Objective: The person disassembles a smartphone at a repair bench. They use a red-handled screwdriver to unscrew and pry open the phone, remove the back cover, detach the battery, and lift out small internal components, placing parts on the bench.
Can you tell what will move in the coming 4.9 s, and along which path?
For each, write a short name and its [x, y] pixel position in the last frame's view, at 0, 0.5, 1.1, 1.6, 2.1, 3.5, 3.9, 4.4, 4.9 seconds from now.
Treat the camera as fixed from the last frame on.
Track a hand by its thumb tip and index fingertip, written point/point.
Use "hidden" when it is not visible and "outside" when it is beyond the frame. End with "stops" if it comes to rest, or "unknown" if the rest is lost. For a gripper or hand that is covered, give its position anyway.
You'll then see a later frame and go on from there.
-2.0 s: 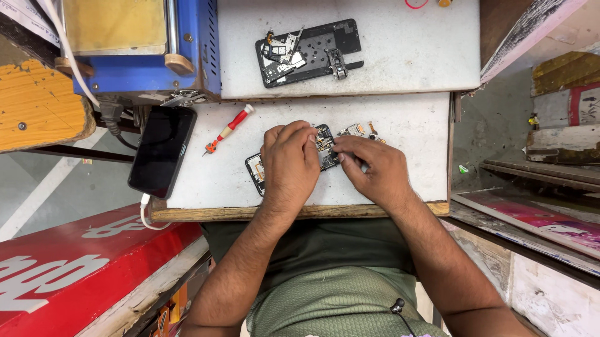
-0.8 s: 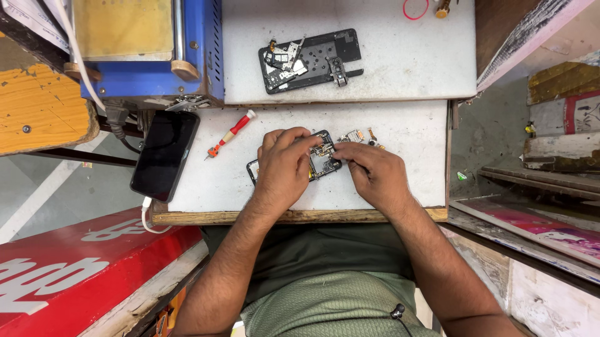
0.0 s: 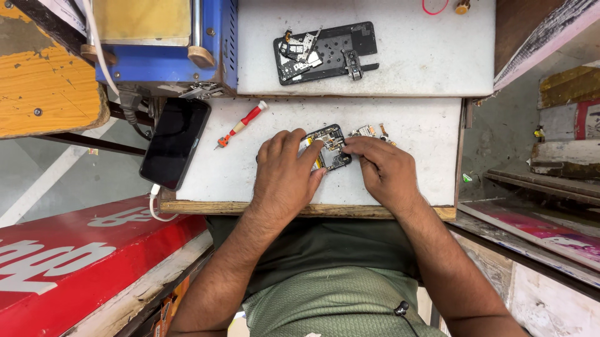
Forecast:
opened blue smartphone: [304, 155] [304, 157] [305, 159] [305, 158] [306, 157] [319, 169] [316, 161] [312, 165] [312, 166]
left hand: [322, 173]/[318, 141] [309, 162]/[317, 150] [316, 159]/[322, 154] [310, 165]/[320, 163] [313, 159]/[322, 160] [318, 183]/[318, 154] [191, 109]/[179, 102] [209, 113]/[196, 113] [332, 168]/[349, 150]
right hand: [364, 153]/[348, 148] [363, 153]/[349, 148] [357, 154]/[349, 147] [357, 155]/[348, 148] [358, 154]/[349, 147] [340, 175]/[338, 160] [341, 167]/[342, 155] [339, 173]/[338, 160] [340, 173]/[339, 159]

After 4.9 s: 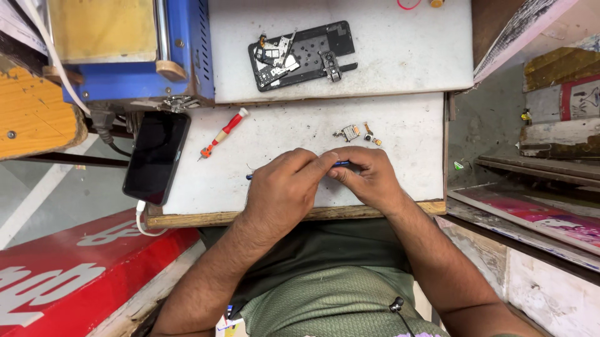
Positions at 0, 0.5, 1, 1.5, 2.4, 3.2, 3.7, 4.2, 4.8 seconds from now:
opened blue smartphone: [300, 169] [300, 169] [300, 170] [301, 170] [305, 171] [312, 165] stops
left hand: [320, 171]/[335, 152] [325, 170]/[335, 152] [327, 170]/[334, 152] [323, 169]/[335, 153] [330, 156]/[335, 153] [309, 147]/[307, 130] [341, 142]/[332, 141] [337, 137]/[330, 137] [321, 128]/[322, 114]
right hand: [330, 173]/[327, 159] [330, 173]/[328, 160] [330, 171]/[328, 160] [331, 172]/[327, 160] [331, 176]/[330, 165] [339, 152]/[336, 144] [337, 154]/[355, 109] [335, 149]/[359, 105] [333, 150]/[358, 106]

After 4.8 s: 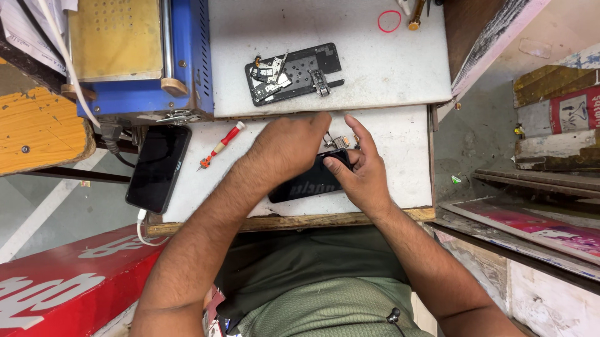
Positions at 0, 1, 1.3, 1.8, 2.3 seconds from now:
opened blue smartphone: [309, 178] [281, 173] [283, 174] [282, 174] [279, 178]
small SIM card tray: [328, 139] [339, 132] stops
left hand: [315, 141]/[315, 127] [270, 193]/[270, 182] [280, 204]/[274, 186] [278, 193]/[271, 173] [282, 195]/[275, 174]
right hand: [327, 161]/[350, 120] [329, 172]/[331, 145] [349, 161]/[361, 124] [312, 182]/[299, 151] [317, 172]/[305, 151]

